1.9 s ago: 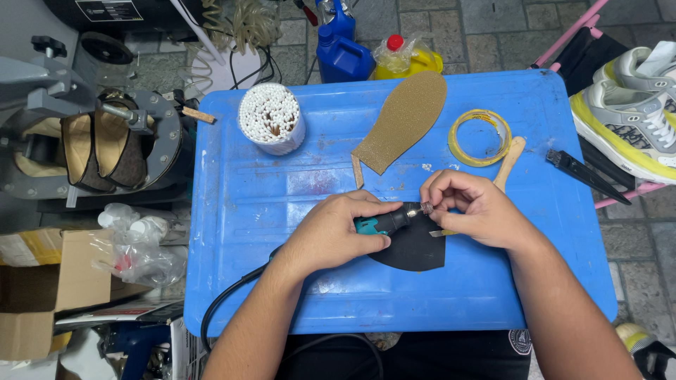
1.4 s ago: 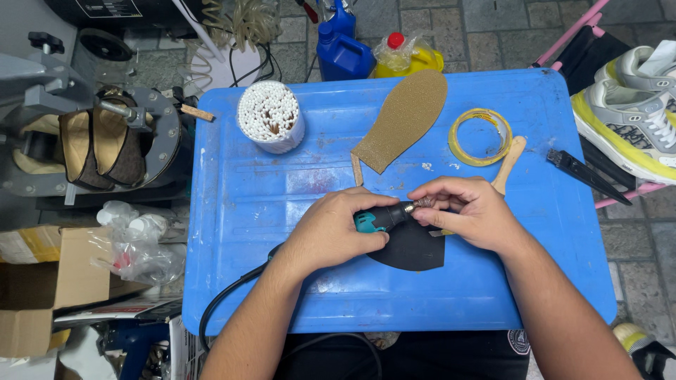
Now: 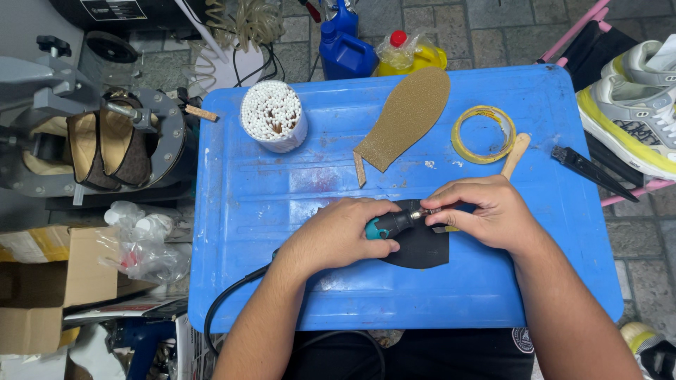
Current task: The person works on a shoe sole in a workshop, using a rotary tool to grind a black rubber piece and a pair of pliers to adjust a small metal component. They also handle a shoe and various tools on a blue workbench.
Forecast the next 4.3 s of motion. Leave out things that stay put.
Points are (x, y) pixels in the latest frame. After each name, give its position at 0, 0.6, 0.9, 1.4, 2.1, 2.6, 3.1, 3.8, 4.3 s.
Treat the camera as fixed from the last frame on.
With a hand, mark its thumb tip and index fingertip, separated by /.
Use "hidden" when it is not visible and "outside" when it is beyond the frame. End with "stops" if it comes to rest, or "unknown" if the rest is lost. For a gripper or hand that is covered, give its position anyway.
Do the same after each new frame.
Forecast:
teal and black rotary tool: (351, 234) (349, 235) (346, 237) (276, 229) (273, 207) (309, 230) (314, 237) (326, 229) (341, 215)
small brown sanding sleeve: (435, 210) hidden hidden hidden hidden hidden hidden hidden (420, 170)
black sanding drum bit: (428, 212) (429, 214) (426, 216) (355, 185) (317, 151) (372, 196) (381, 207) hidden hidden
left hand: (396, 253)/(402, 219) (394, 257)/(398, 222) (393, 259)/(399, 226) (329, 234)/(333, 217) (301, 199)/(297, 183) (348, 231)/(347, 209) (372, 222)/(371, 209) (351, 245)/(344, 212) (355, 262)/(349, 223)
right hand: (434, 218)/(429, 204) (434, 220)/(431, 208) (434, 223)/(430, 210) (467, 183)/(469, 176) (411, 205)/(407, 188) (386, 207)/(376, 176) (391, 213)/(383, 202) (387, 214)/(386, 206) (392, 215)/(395, 222)

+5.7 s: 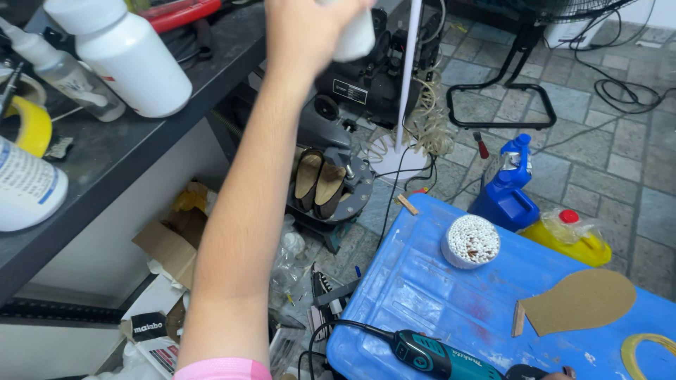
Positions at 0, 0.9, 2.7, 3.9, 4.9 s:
teal and black rotary tool: (449, 361) (449, 361) (449, 361) (416, 354) (428, 339)
red-handled end-cutting pliers: hidden hidden (516, 29) outside outside
right hand: outside/(523, 375) outside outside outside outside

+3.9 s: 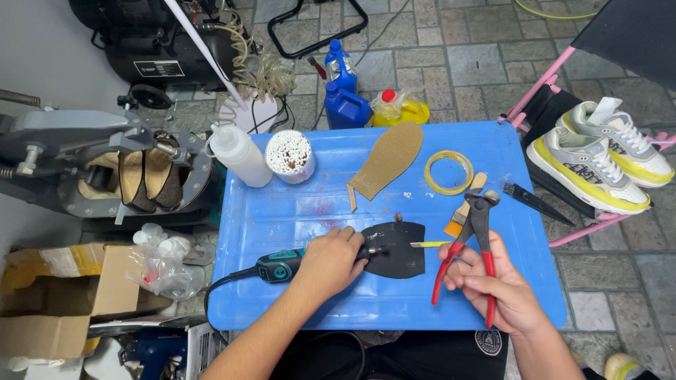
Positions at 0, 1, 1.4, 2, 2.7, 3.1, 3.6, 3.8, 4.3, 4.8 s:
teal and black rotary tool: (315, 261) (309, 243) (310, 243) (311, 236) (312, 227) (314, 226) (318, 242) (314, 244) (313, 241) (300, 224)
red-handled end-cutting pliers: (472, 248) (368, 261) (362, 248) (356, 246) (352, 236) (358, 239) (370, 239) (372, 239) (369, 234) (389, 161)
black sanding drum bit: (384, 251) (360, 202) (357, 194) (353, 190) (348, 182) (352, 184) (354, 192) (350, 187) (353, 180) (344, 185)
left hand: (364, 263)/(356, 244) (345, 223)/(334, 208) (344, 217)/(330, 197) (341, 219)/(326, 195) (320, 225)/(313, 200) (317, 225)/(317, 210) (305, 222)/(330, 227) (302, 218)/(332, 229) (309, 214)/(333, 225) (311, 227)/(313, 217)
right hand: (471, 286)/(467, 221) (368, 312)/(374, 229) (366, 294)/(369, 218) (354, 285)/(362, 209) (356, 277)/(357, 201) (363, 272)/(360, 205) (384, 267)/(368, 202) (381, 272)/(372, 199) (377, 265)/(370, 200) (404, 192)/(370, 146)

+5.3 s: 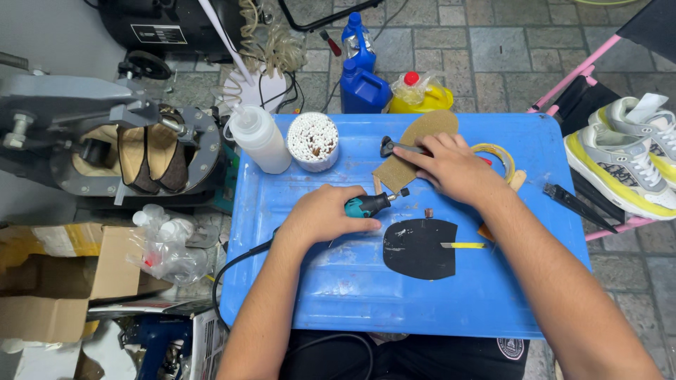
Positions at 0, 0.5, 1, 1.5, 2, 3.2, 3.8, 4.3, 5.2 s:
teal and black rotary tool: (333, 218) (340, 226) (344, 227) (343, 226) (343, 229) (347, 228) stops
black sanding drum bit: (405, 192) (410, 200) (415, 208) hidden hidden hidden (429, 215) stops
left hand: (378, 230)/(367, 207) (388, 241)/(376, 208) (392, 240)/(379, 204) (392, 238)/(378, 204) (392, 242)/(379, 204) (391, 245)/(381, 207) (394, 246)/(381, 212) (390, 245)/(382, 206) (393, 242)/(383, 205)
right hand: (418, 174)/(398, 149) (409, 215)/(409, 214) (415, 218)/(414, 206) (416, 219)/(412, 207) (414, 218)/(409, 209) (421, 222)/(422, 214) (425, 223)/(425, 215) (422, 221)/(421, 218) (426, 219)/(425, 212)

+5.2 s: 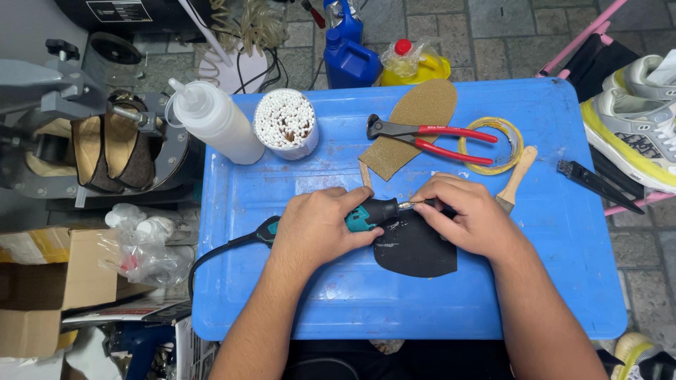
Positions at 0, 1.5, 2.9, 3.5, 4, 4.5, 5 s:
teal and black rotary tool: (331, 220) (313, 211) hidden hidden hidden hidden hidden
small brown sanding sleeve: hidden hidden hidden (663, 308) (663, 308) (655, 299) (641, 284)
left hand: (380, 237)/(369, 196) (361, 222)/(347, 178) (674, 338)/outside (491, 302)/(499, 295) unknown
right hand: (417, 210)/(416, 202) (449, 172)/(452, 169) (633, 332)/(636, 323) (609, 304)/(641, 308) (613, 303)/(642, 307) (620, 299)/(633, 304) (657, 289)/(665, 290)

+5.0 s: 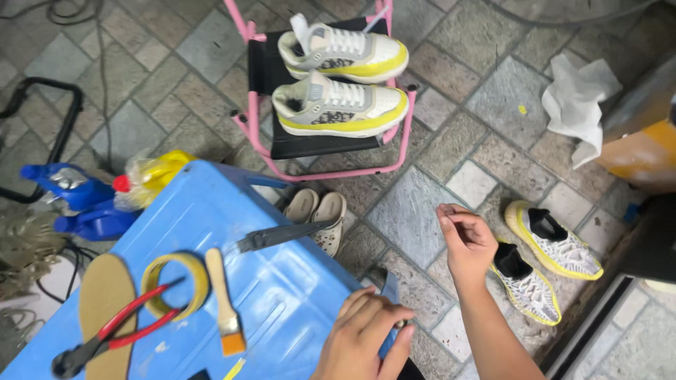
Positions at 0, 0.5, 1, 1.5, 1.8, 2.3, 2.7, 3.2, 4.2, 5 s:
small brown sanding sleeve: (410, 255) outside outside outside outside outside outside outside hidden outside
left hand: (406, 333)/(403, 320) outside outside outside outside outside outside outside outside outside
right hand: (445, 220)/(449, 216) (277, 372)/(269, 354) outside outside outside outside outside outside outside outside

